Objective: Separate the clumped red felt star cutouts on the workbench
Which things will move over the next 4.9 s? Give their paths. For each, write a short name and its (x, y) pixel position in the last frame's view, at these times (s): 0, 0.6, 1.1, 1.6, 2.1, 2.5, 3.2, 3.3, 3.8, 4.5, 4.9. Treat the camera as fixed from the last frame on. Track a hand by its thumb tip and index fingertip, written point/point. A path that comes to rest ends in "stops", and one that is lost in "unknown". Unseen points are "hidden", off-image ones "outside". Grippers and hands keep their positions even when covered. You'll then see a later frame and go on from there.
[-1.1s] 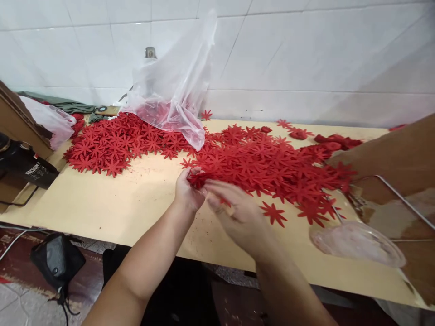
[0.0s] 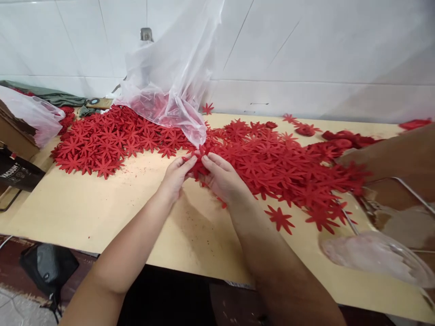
clump of red felt stars: (199, 164) (199, 174) (202, 169) (194, 163) (205, 165) (197, 171) (191, 164) (193, 163) (190, 164) (187, 161) (195, 165)
left hand: (195, 157)/(198, 157) (192, 167)/(191, 164) (195, 171)/(196, 168) (191, 162)/(186, 166) (198, 165)/(194, 165) (197, 163)/(192, 163) (190, 157)/(187, 162) (183, 154)/(181, 159) (189, 155)/(187, 165) (192, 160)/(188, 167) (206, 168)/(200, 173)
right hand: (201, 157)/(195, 156) (214, 157)/(193, 168) (210, 160)/(206, 169) (199, 167)/(197, 163) (215, 159)/(218, 163) (200, 167)/(198, 166) (196, 169)/(197, 173) (205, 165)/(204, 168) (199, 166)/(196, 163) (230, 158)/(255, 138) (200, 167)/(199, 164)

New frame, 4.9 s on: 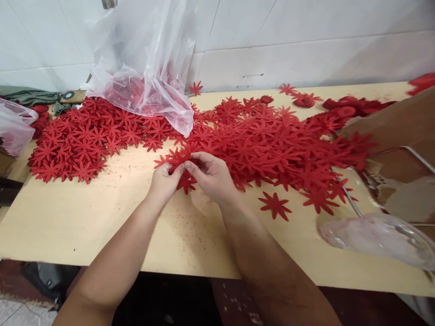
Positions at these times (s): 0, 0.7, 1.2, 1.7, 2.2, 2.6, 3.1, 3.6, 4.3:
clump of red felt stars: (179, 160) (184, 159) (188, 153) (177, 160) (179, 159) (183, 158) (185, 157) (189, 157) (190, 157)
left hand: (190, 162)/(185, 168) (182, 164)/(184, 157) (185, 158)/(189, 161) (173, 153)/(172, 160) (169, 157)/(169, 158) (181, 168)/(179, 163) (192, 165)/(187, 167) (190, 166)/(186, 171) (191, 163)/(185, 159)
right hand: (183, 162)/(184, 158) (202, 150)/(208, 150) (184, 159)/(192, 170) (176, 170)/(181, 166) (184, 161)/(189, 162) (188, 156)/(201, 173) (186, 159)/(188, 165) (190, 157)/(193, 158) (193, 155)/(195, 156)

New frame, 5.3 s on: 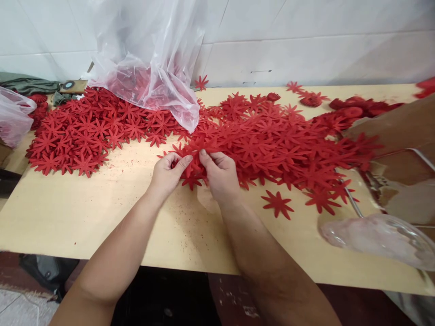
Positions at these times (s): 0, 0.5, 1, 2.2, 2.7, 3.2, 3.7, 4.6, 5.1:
left hand: (191, 154)/(180, 168) (186, 157)/(185, 156) (195, 155)/(187, 162) (186, 166)/(187, 155) (186, 154)/(178, 166) (185, 158)/(182, 160) (187, 156)/(184, 159) (188, 157)/(182, 161) (197, 160)/(187, 162)

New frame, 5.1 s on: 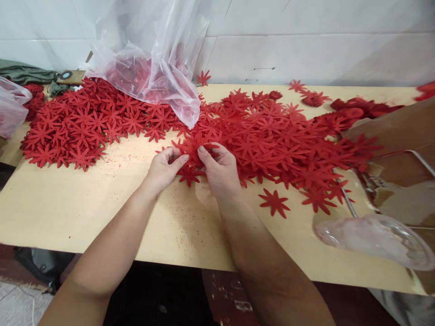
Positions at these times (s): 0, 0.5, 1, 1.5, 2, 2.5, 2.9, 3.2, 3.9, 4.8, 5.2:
clump of red felt stars: (192, 149) (183, 151) hidden hidden hidden hidden hidden hidden hidden hidden hidden
small stack of red felt stars: (189, 176) (189, 176) (189, 176) (189, 170) (195, 154) (190, 158) (181, 151) (184, 152) (181, 156) (183, 153) (194, 151)
left hand: (196, 155)/(185, 157) (183, 153)/(183, 154) (178, 146)/(178, 147) (166, 150)/(169, 145) (184, 148)/(182, 143) (187, 154)/(190, 154) (181, 151)/(181, 154) (186, 151)/(184, 160) (182, 147)/(179, 149) (156, 146)/(153, 145) (155, 143)/(153, 147)
right hand: (196, 146)/(198, 151) (223, 141)/(248, 121) (218, 142)/(225, 134) (187, 177)/(192, 174) (204, 143)/(217, 162) (201, 145)/(200, 162) (223, 137)/(233, 131) (182, 156)/(183, 155) (181, 160)/(182, 158) (190, 158)/(197, 153) (194, 153)/(204, 151)

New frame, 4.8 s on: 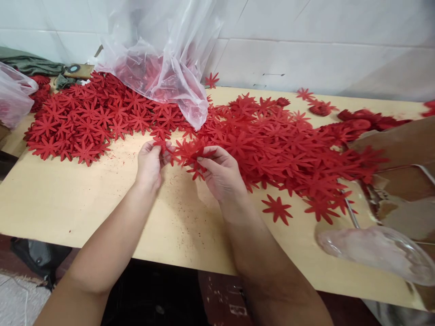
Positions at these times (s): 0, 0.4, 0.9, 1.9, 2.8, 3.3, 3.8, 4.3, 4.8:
small stack of red felt stars: (192, 152) (204, 150) (202, 154) (201, 155) (198, 154) (202, 153) (206, 149) (202, 151) (202, 154)
left hand: (162, 144)/(159, 143) (161, 140)/(159, 145) (179, 151)/(182, 147) (169, 136)/(161, 145) (193, 151)/(184, 157) (193, 143)/(186, 157) (183, 147)/(179, 134) (188, 154)/(188, 147) (190, 158)/(190, 141)
right hand: (196, 158)/(203, 154) (201, 153)/(210, 151) (196, 154)/(205, 156) (198, 151)/(205, 158) (201, 150)/(205, 149) (213, 146)/(220, 151) (202, 152)/(210, 147) (209, 146)/(214, 142) (215, 141)/(213, 151)

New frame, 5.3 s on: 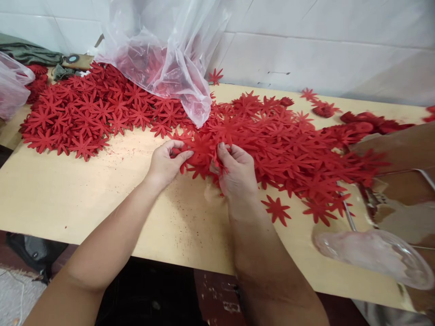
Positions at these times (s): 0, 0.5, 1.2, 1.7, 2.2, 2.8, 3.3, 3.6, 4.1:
small stack of red felt stars: (204, 151) (200, 152) (203, 147) (201, 152) (201, 153) (204, 156) (216, 157) (203, 157) (202, 163)
left hand: (192, 152)/(187, 149) (193, 155)/(191, 141) (189, 144)/(186, 153) (190, 154)/(194, 156) (190, 149)/(184, 157) (192, 158)/(193, 153) (194, 153)/(192, 152) (195, 145)/(198, 155) (199, 157)/(196, 156)
right hand: (217, 140)/(220, 153) (213, 144)/(214, 154) (218, 139)/(219, 154) (216, 144)/(222, 148) (213, 150)/(217, 150) (211, 154)/(213, 154) (228, 150)/(236, 153) (210, 159)/(212, 159) (197, 165)/(199, 170)

